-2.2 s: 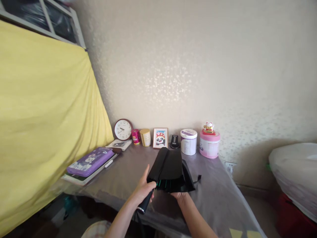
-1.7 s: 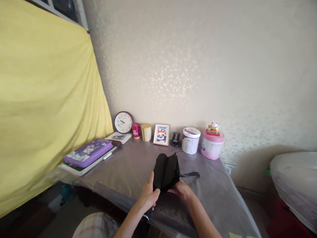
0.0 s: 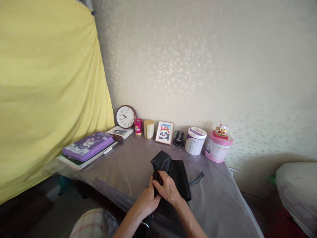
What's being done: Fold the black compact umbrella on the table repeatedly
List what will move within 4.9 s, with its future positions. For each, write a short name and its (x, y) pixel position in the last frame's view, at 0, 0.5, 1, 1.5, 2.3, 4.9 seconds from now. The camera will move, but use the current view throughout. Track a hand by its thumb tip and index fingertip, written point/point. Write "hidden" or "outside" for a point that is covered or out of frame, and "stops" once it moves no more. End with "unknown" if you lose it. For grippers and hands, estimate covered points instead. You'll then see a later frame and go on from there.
left hand: (158, 192)/(155, 177) (150, 201)/(152, 191) (161, 173)/(167, 173) (156, 167)/(159, 162) (157, 183)/(156, 172) unknown
right hand: (156, 181)/(154, 174) (155, 188)/(150, 180) (156, 190)/(150, 190) (156, 190)/(149, 187) (178, 188)/(175, 179) (155, 187)/(150, 179)

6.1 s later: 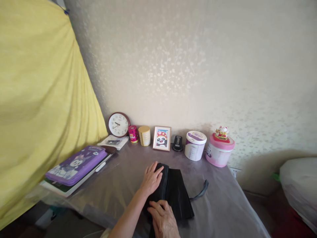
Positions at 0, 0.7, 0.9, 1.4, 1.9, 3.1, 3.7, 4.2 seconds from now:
left hand: (161, 174)/(163, 168) (144, 188)/(147, 183) (142, 188)/(145, 181) (142, 188)/(144, 180) (143, 193)/(144, 184) (161, 205)/(156, 190) (159, 205)/(153, 191) (160, 205)/(153, 191)
right hand: (154, 215)/(147, 210) (155, 213)/(146, 209) (159, 202)/(152, 196) (157, 163)/(155, 162) (154, 164)/(154, 164) (153, 175)/(152, 178) (185, 177)/(183, 173) (183, 207)/(184, 199)

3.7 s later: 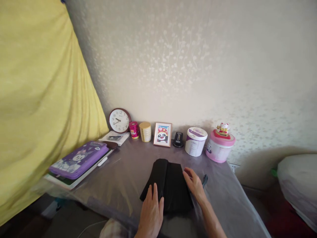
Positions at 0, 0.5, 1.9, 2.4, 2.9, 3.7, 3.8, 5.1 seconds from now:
right hand: (185, 171)/(184, 168) (183, 200)/(185, 192) (155, 193)/(156, 182) (155, 204)/(148, 197) (150, 205)/(142, 202) (150, 207)/(142, 208) (151, 206)/(142, 206) (186, 193)/(188, 185)

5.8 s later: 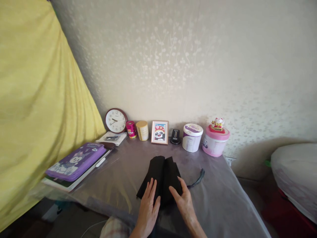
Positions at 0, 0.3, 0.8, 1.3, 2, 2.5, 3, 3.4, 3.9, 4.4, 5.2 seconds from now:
left hand: (156, 196)/(156, 181) (155, 197)/(154, 182) (159, 201)/(156, 186) (155, 197)/(154, 189) (155, 198)/(154, 193) (155, 208)/(149, 194) (153, 186)/(157, 182) (161, 190)/(163, 179) (156, 195)/(156, 181) stops
right hand: (171, 186)/(174, 177) (159, 184)/(160, 174) (149, 190)/(149, 181) (155, 187)/(150, 186) (158, 165)/(154, 163) (146, 188)/(143, 191) (141, 205)/(138, 204) (154, 219)/(152, 225) (184, 187)/(183, 181) (184, 188)/(183, 181) (170, 208)/(163, 206)

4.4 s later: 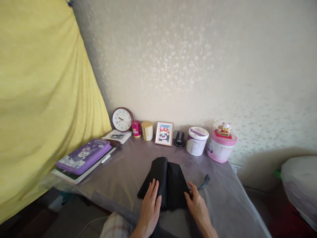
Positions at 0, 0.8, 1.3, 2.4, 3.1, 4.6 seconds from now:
left hand: (157, 196)/(158, 182) (158, 196)/(158, 182) (158, 196)/(158, 182) (157, 195)/(158, 182) (156, 198)/(158, 183) (159, 208)/(159, 188)
right hand: (186, 191)/(186, 185) (172, 211)/(165, 208) (188, 191)/(188, 187) (181, 185)/(181, 184) (157, 179)/(157, 173) (163, 185)/(158, 180)

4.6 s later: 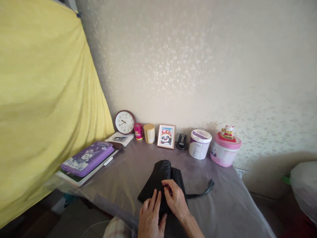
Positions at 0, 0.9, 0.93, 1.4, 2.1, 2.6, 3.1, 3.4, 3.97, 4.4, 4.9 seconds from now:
left hand: (161, 212)/(161, 192) (161, 211)/(159, 193) (161, 212)/(159, 192) (161, 211)/(158, 191) (158, 215)/(157, 192) (157, 215)/(157, 192) (157, 215)/(156, 198) (157, 216)/(151, 193) (172, 190)/(177, 189) (163, 189)/(168, 182) (160, 204)/(159, 187)
right hand: (166, 189)/(160, 184) (166, 191)/(161, 184) (168, 192)/(163, 186) (185, 189)/(185, 184) (178, 187)/(178, 182) (162, 182)/(163, 175) (157, 188)/(152, 183) (157, 194)/(150, 191) (153, 199)/(148, 187) (163, 202)/(156, 205) (166, 170)/(163, 164)

